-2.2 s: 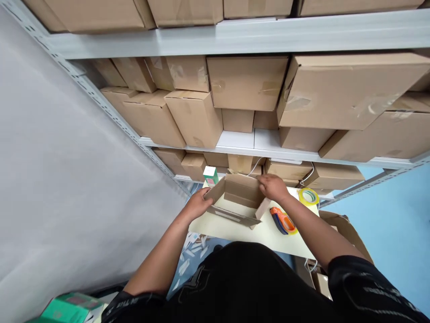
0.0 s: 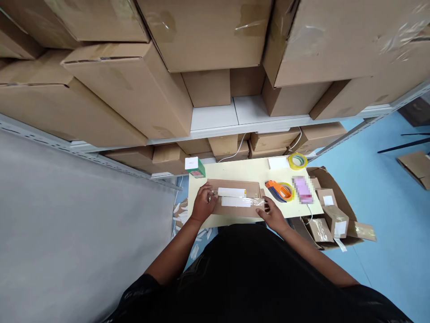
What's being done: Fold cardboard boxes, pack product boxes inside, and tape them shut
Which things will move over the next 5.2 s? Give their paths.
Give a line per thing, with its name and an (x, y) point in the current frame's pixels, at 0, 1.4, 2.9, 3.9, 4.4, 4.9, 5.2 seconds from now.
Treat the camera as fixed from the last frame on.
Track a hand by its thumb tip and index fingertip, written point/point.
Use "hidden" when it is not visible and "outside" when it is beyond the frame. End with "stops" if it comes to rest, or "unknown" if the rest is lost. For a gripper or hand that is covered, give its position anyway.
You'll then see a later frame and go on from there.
brown cardboard shipping box: (234, 198) (240, 203) (234, 206) (234, 206) (234, 202) (244, 200) (243, 199)
orange and blue tape dispenser: (279, 191) (283, 189) (244, 202) (238, 201) (238, 201) (249, 196) (280, 197)
left hand: (216, 194)/(213, 195) (219, 208)/(216, 195) (224, 194)/(223, 199) (203, 200)/(205, 202) (215, 205)/(212, 186) (231, 210)/(223, 184) (230, 209)/(223, 184)
right hand: (258, 209)/(262, 198) (287, 196)/(283, 195) (250, 203)/(255, 202) (243, 203)/(253, 201) (241, 201)/(251, 201) (250, 200)/(258, 198) (281, 200)/(293, 199)

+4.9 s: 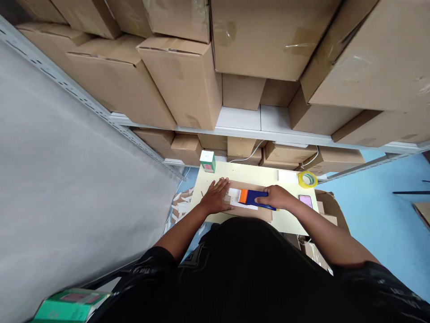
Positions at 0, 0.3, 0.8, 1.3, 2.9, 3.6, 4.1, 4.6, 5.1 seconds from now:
orange and blue tape dispenser: (255, 198) (289, 206) (294, 208) hidden (298, 225) stops
left hand: (232, 209)/(230, 182) (231, 207)/(230, 182) (232, 207)/(230, 181) (232, 206)/(230, 181) (217, 194)/(222, 189) (217, 201)/(226, 202) (220, 192)/(225, 190) (227, 197)/(229, 192) (232, 206)/(235, 174)
right hand: (255, 202)/(262, 202) (284, 210)/(295, 212) (283, 207)/(293, 210) unknown

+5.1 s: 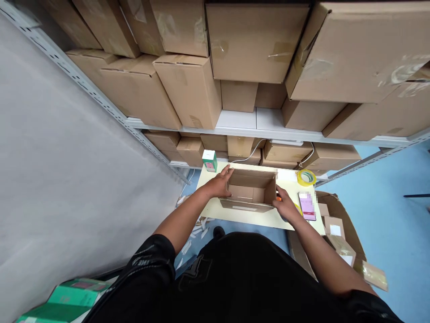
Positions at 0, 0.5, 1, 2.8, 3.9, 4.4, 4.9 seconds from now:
brown cardboard shipping box: (250, 189) (247, 186) (250, 183) outside outside outside outside
left hand: (231, 198)/(233, 169) (240, 178)/(235, 161) (227, 188)/(228, 172) outside outside outside outside
right hand: (274, 201)/(272, 185) (267, 194)/(270, 185) (271, 186)/(278, 172) outside outside outside outside

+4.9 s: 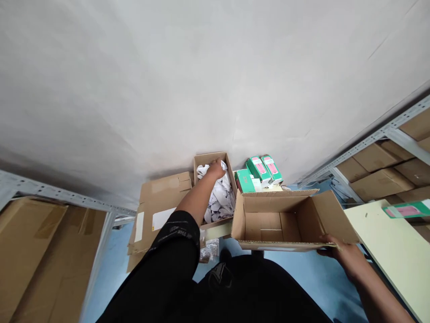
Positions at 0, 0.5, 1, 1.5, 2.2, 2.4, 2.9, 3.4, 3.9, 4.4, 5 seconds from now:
brown cardboard shipping box: (286, 220) (281, 218) (286, 219) (288, 230) (395, 258) (428, 269) outside outside stops
green and white product box: (408, 210) (408, 210) (408, 210) (408, 210) (408, 210) (408, 210) (408, 210) (408, 210) (413, 200) (429, 197) outside
crumpled white paper with red print: (220, 167) (224, 161) hidden hidden outside outside outside outside outside stops
left hand: (224, 172)/(219, 158) (224, 166)/(221, 157) (284, 241)/(294, 200) (282, 243)/(291, 236) (350, 232)/(344, 202) (396, 226)/(366, 198) (427, 225)/(416, 224) (428, 216)/(418, 216) outside outside outside
right hand: (319, 237)/(322, 235) (322, 232)/(324, 236) (320, 231)/(323, 234) (326, 252)/(329, 249) outside outside outside outside outside outside outside

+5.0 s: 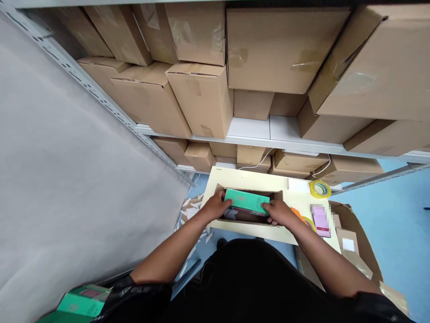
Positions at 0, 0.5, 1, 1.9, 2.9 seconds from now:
brown cardboard shipping box: (249, 206) (249, 206) (250, 212) hidden outside
green and white product box: (247, 202) (245, 208) (248, 217) hidden outside
crumpled white paper with red print: (232, 214) (232, 214) (232, 214) hidden outside
left hand: (231, 201)/(227, 200) (232, 207)/(230, 206) (226, 220)/(226, 212) outside outside
right hand: (262, 204)/(266, 212) (258, 208)/(262, 211) (272, 218)/(271, 214) unknown

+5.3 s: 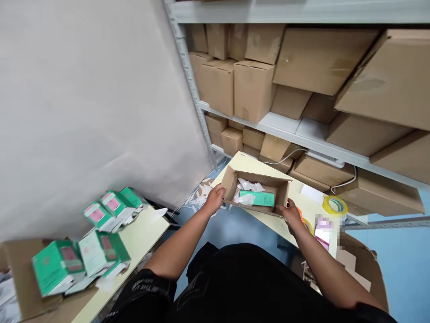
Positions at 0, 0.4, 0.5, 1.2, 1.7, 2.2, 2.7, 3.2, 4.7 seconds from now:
brown cardboard shipping box: (256, 192) (266, 182) (267, 180) (266, 176) (266, 177) (266, 177) (266, 179) stops
orange and blue tape dispenser: (302, 222) (302, 222) (302, 222) (302, 222) (302, 222) (302, 222) (302, 222) (302, 222) (313, 214)
green and white product box: (257, 198) (264, 191) (264, 188) (263, 188) (263, 188) (263, 188) (263, 188) hidden hidden
crumpled white paper with red print: (250, 186) (260, 174) (258, 172) (267, 167) (267, 167) (267, 167) (267, 167) (267, 167) hidden
small crumpled white paper: (244, 199) (255, 186) (255, 181) (257, 179) (257, 179) (257, 179) (257, 179) hidden hidden
left hand: (224, 187)/(229, 187) (241, 173)/(244, 174) (242, 171)/(245, 171) (246, 177)/(252, 165) (255, 162)/(257, 158) (248, 169)/(250, 174) (238, 186)/(248, 176) (249, 175)/(258, 157) (250, 174)/(254, 170)
right hand: (278, 206)/(280, 199) (291, 197)/(297, 198) (289, 199)/(296, 199) (280, 196)/(285, 194) (281, 194)/(285, 190) (281, 191)/(278, 191) (286, 197)/(280, 195) (281, 196)/(287, 190) (310, 217)/(307, 219)

